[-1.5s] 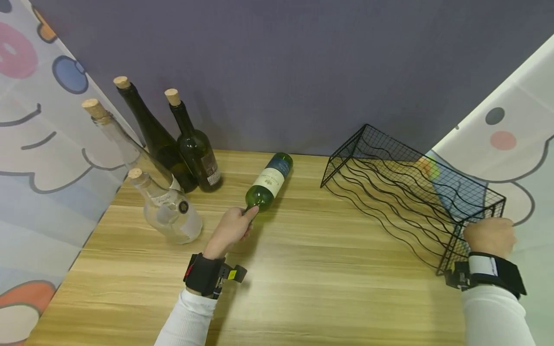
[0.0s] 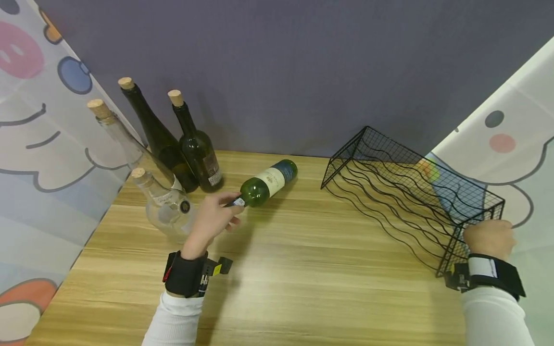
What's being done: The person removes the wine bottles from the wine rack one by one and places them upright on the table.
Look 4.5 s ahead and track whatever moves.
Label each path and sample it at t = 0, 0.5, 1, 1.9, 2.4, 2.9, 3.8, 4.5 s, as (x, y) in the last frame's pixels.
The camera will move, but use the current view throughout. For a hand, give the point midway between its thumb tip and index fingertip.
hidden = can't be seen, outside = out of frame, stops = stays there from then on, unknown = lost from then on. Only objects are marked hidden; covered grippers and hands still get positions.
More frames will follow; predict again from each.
left hand: (238, 203) (233, 190) (221, 178) (254, 194) (282, 210) (275, 201) (264, 181) (254, 172)

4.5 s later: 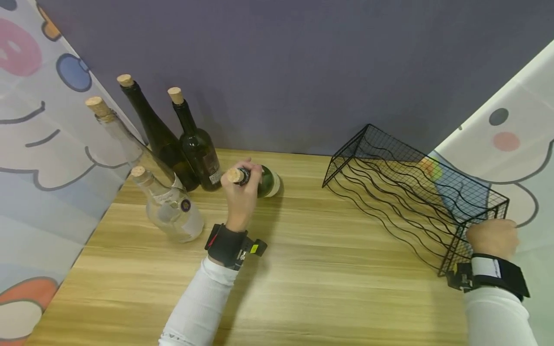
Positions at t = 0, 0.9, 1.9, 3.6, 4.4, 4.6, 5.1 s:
green wine bottle with blue and cream label: (261, 182) (260, 194) (269, 210) (280, 209) (269, 197) (265, 193) (252, 187)
left hand: (255, 171) (258, 171) (277, 178) (292, 192) (276, 176) (271, 171) (255, 162)

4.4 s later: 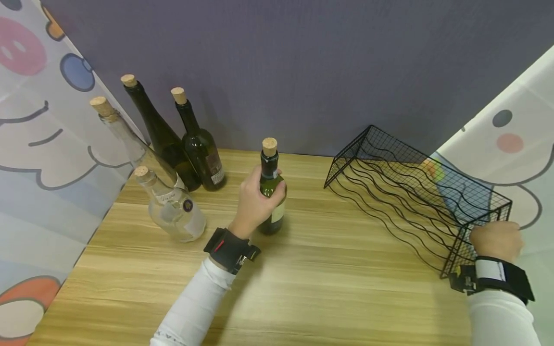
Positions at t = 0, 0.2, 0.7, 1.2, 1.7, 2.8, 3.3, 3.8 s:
green wine bottle with blue and cream label: (272, 197) (267, 194) (254, 187) (243, 185) (226, 181) (208, 178) (200, 176) (195, 174)
left hand: (279, 176) (274, 172) (258, 162) (242, 158) (218, 155) (195, 150) (184, 145) (177, 143)

